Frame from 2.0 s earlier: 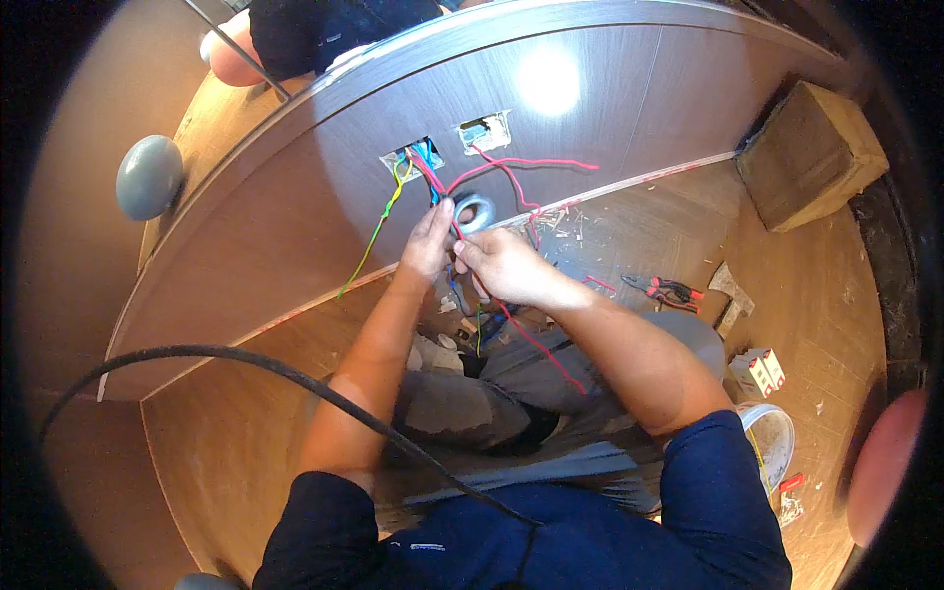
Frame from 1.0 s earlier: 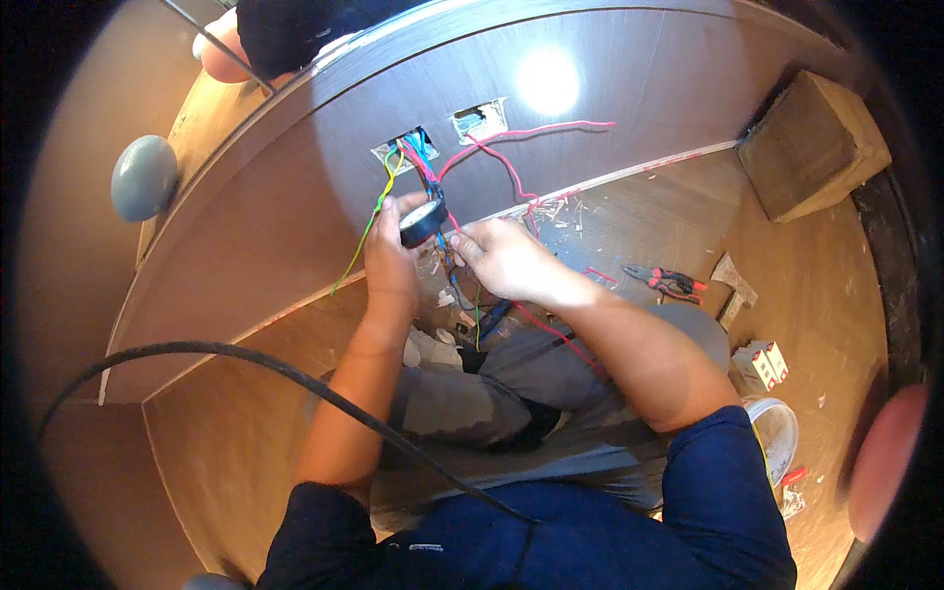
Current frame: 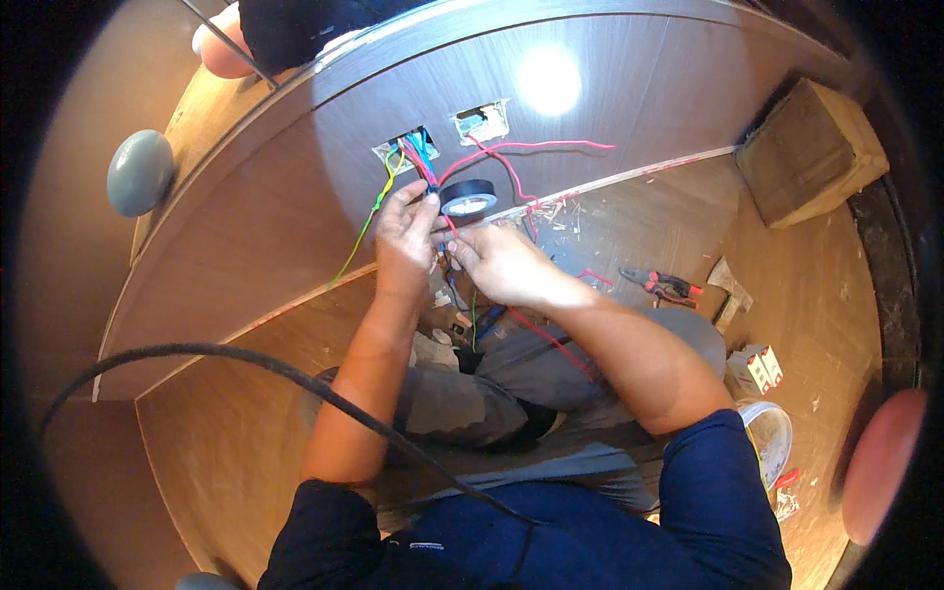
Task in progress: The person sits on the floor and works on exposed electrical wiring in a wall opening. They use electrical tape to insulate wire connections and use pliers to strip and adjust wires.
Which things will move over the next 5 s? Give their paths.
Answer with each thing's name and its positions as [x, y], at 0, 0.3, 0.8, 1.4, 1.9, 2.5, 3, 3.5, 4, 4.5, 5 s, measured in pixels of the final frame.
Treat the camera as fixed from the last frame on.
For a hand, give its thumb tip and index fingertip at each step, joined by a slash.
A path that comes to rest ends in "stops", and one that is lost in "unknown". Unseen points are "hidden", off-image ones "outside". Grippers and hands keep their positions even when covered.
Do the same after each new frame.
roll of black electrical tape: [468, 198] [457, 223] [473, 203] [470, 212] [473, 198] [456, 193] [432, 227] [473, 198] [414, 201] [464, 204] [447, 179]
left hand: [420, 192]/[431, 189] [431, 210]/[454, 226] [442, 194]/[462, 203] [444, 201]/[439, 193] [425, 216]/[430, 203] [400, 209]/[419, 197] [444, 219]/[443, 224] [447, 186]/[458, 188] [426, 196]/[420, 184] [462, 199]/[454, 210] [418, 172]/[421, 166]
right hand: [454, 246]/[456, 251] [455, 245]/[462, 273] [457, 245]/[461, 262] [456, 243]/[460, 260] [457, 245]/[463, 262] [456, 243]/[467, 258] [465, 241]/[473, 262] [453, 245]/[463, 267] [458, 247]/[467, 260] [458, 242]/[466, 266] [458, 240]/[472, 260]

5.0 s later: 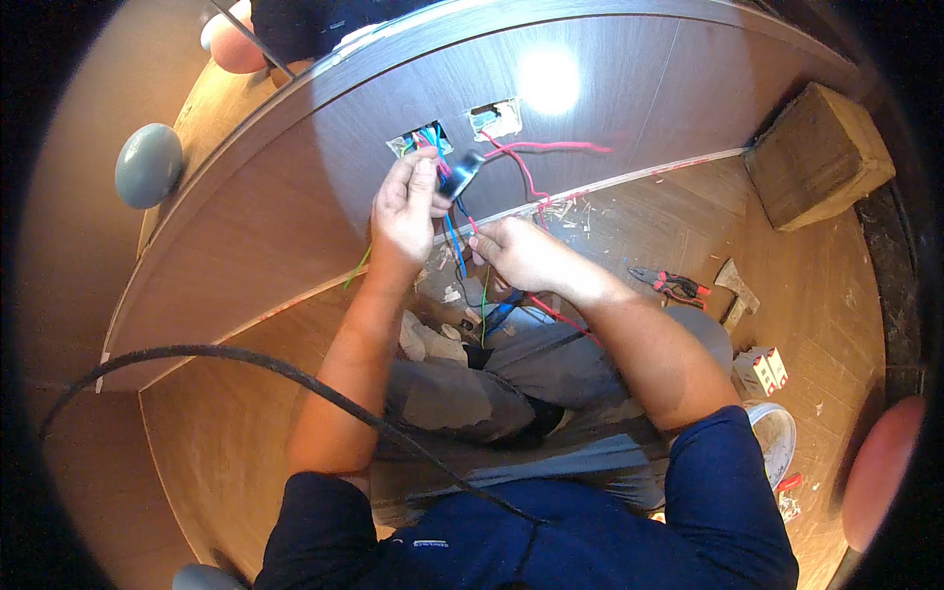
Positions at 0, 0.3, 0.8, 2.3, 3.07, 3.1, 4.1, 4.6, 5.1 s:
roll of black electrical tape: [460, 174] [461, 186] [462, 190] [455, 150] [462, 157] [461, 158] [427, 192] [475, 196] [467, 176]
left hand: [432, 167]/[434, 161] [421, 181]/[450, 174] [410, 155]/[475, 164] [456, 130]/[440, 122] [429, 146]/[440, 149] [433, 155]/[445, 160] [434, 187]/[434, 180] [455, 166]/[482, 185] [428, 166]/[450, 172]
right hand: [470, 235]/[484, 255] [462, 246]/[470, 263] [455, 248]/[464, 270] [460, 245]/[468, 272] [455, 240]/[465, 271] [454, 239]/[464, 271] [462, 242]/[473, 271] stops

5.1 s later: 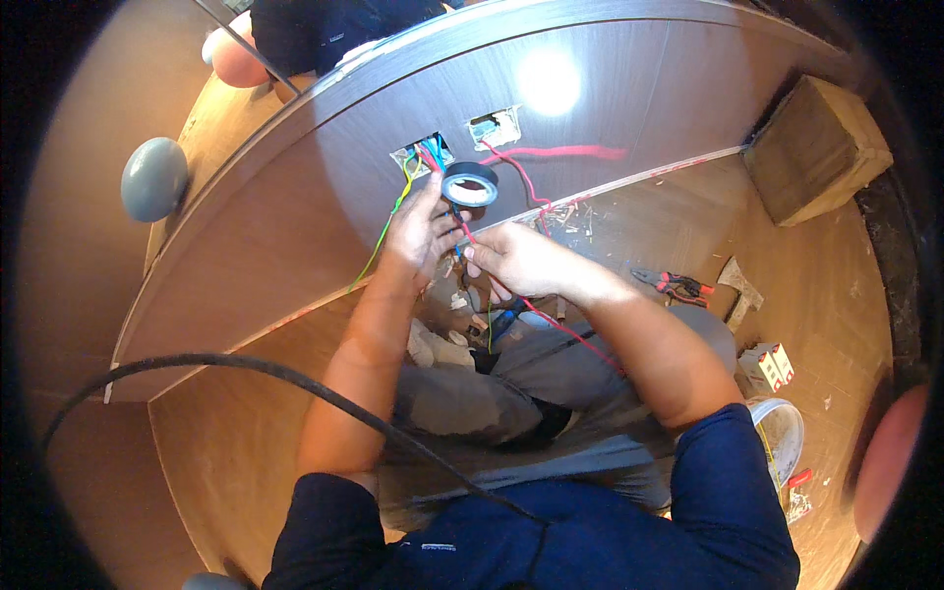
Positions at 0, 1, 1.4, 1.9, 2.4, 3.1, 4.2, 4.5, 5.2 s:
roll of black electrical tape: [469, 184] [437, 240] [483, 218] [484, 210] [456, 219] hidden hidden hidden [474, 239]
red wire with taped splice: [466, 230] [458, 232] [465, 243] [462, 237] [463, 239] [450, 217] [361, 190] [352, 182] [347, 216]
left hand: [431, 176]/[452, 181] [407, 219]/[439, 229] [456, 198]/[487, 209] [449, 207]/[445, 198] [402, 221]/[435, 218] [452, 221]/[467, 212] [353, 201]/[356, 191] [344, 187]/[342, 185] [462, 260]/[457, 248]
right hand: [465, 252]/[476, 276] [461, 255]/[473, 281] [466, 260]/[476, 281] [462, 262]/[475, 281] [467, 263]/[480, 275] [455, 222]/[457, 220] [484, 315]/[488, 316] [489, 291]/[487, 291] [484, 250]/[474, 206]

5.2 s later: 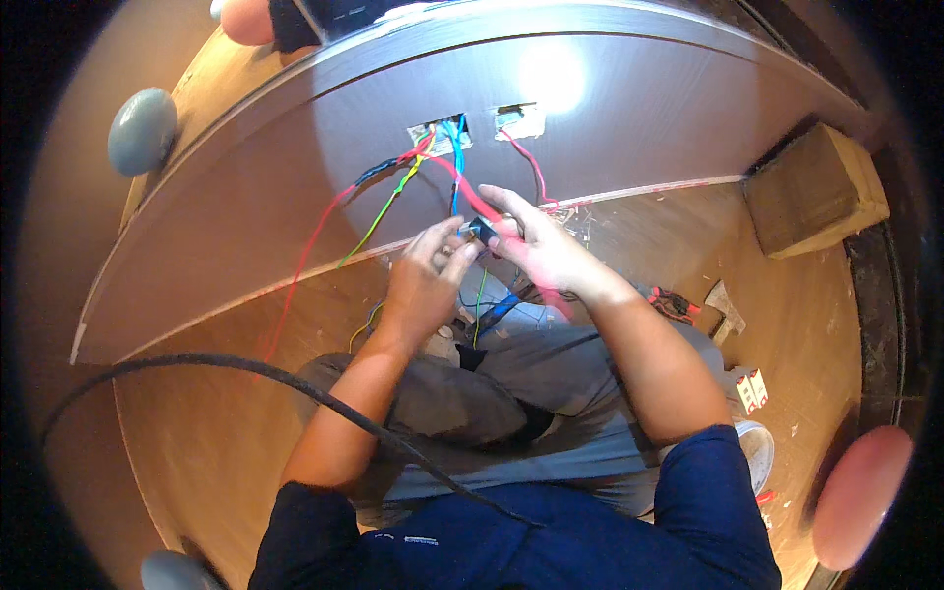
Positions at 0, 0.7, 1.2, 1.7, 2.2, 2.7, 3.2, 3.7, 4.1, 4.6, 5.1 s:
roll of black electrical tape: [479, 230] [512, 175] [512, 165] [491, 182] [467, 166] [481, 190] [497, 183] [501, 177] [490, 182] [470, 198] [462, 211]
blue wire: [456, 199] [461, 207] [474, 206] [478, 209] [483, 207] [488, 203] [487, 204] [487, 210] stops
left hand: [466, 251]/[462, 237] [461, 174]/[464, 175] [461, 169]/[467, 173] [475, 168]/[480, 195] [428, 171]/[448, 164] [460, 156]/[489, 173] [489, 163]/[496, 181] [470, 167]/[481, 171] [426, 181]/[449, 178] [451, 196]/[456, 188] [440, 206]/[451, 205]
right hand: [490, 242]/[483, 195] [492, 170]/[496, 163] [495, 162]/[497, 157] [495, 185]/[510, 171] [491, 215]/[490, 221] [496, 216]/[489, 222] [486, 215]/[484, 226] [484, 216]/[483, 229] [486, 218]/[491, 228] [481, 224]/[486, 229] [482, 225]/[489, 234]

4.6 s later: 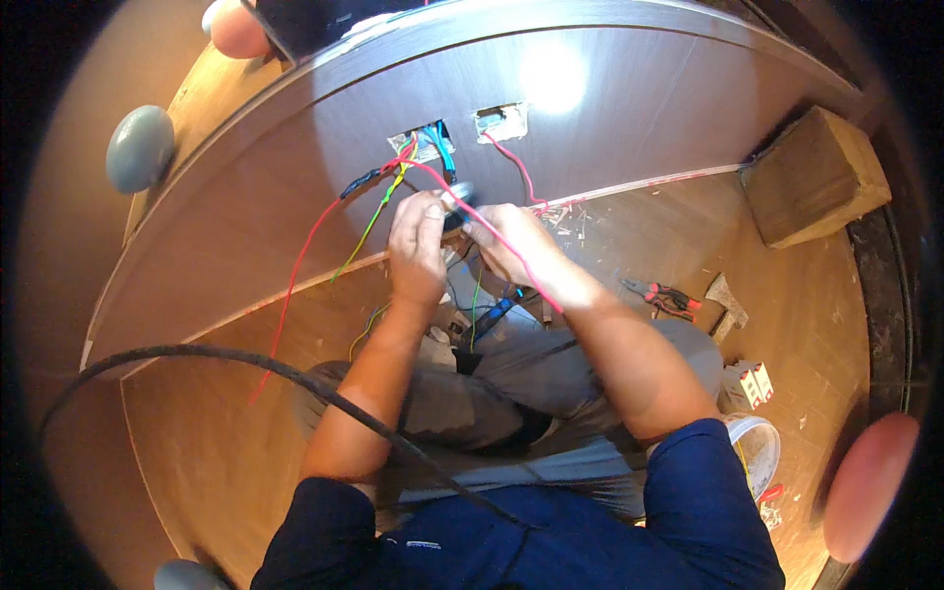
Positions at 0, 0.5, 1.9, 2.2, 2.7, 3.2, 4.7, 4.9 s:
roll of black electrical tape: [456, 204] [449, 218] [474, 200] [426, 203] [480, 194] [441, 211] [480, 174] [480, 187]
blue wire: [465, 217] [465, 218] [459, 189] [469, 217] [455, 189] [461, 201] [459, 218] [472, 212]
left hand: [436, 203]/[441, 195] [425, 214]/[438, 211] [477, 208]/[479, 209] [445, 199]/[440, 200] [482, 192]/[466, 180] [460, 207]/[460, 198] [451, 163]/[468, 166] [482, 174]/[484, 184]

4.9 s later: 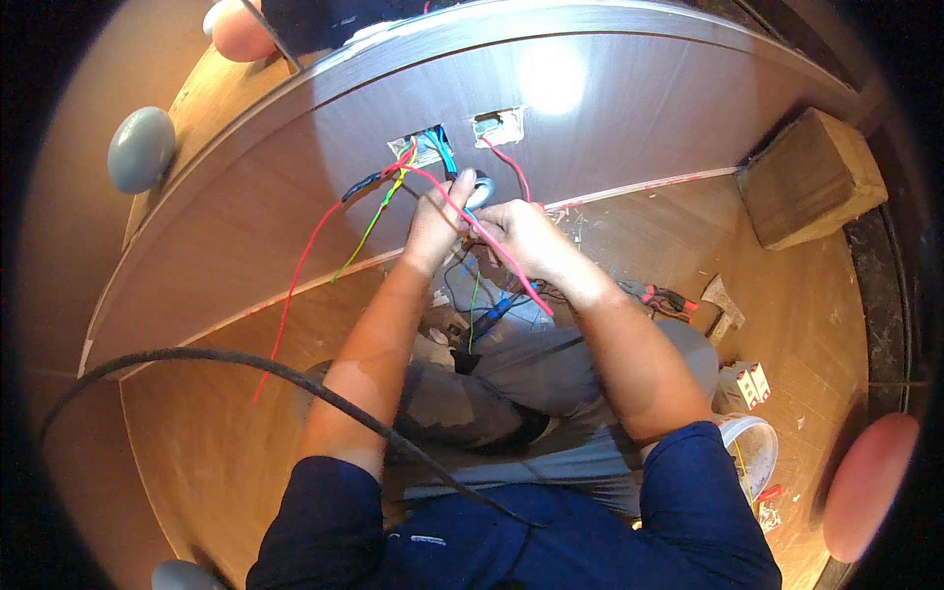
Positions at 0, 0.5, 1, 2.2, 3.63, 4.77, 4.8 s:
roll of black electrical tape: [478, 190] [435, 178] [464, 199] [447, 225] hidden [495, 290] [490, 290]
blue wire: [470, 215] [471, 214] [459, 220] [454, 206] [448, 202] [481, 206] [467, 209]
left hand: [479, 178]/[482, 188] [429, 174]/[421, 166] [441, 179]/[461, 206] [435, 209]/[445, 220] [447, 206]/[457, 203] [482, 200]/[469, 199] [475, 204]/[463, 200]
right hand: [478, 233]/[482, 237] [478, 231]/[479, 232] [466, 236]/[469, 239] [470, 234]/[470, 235] [453, 212]/[453, 210] [484, 272]/[467, 285] [485, 268]/[465, 279]

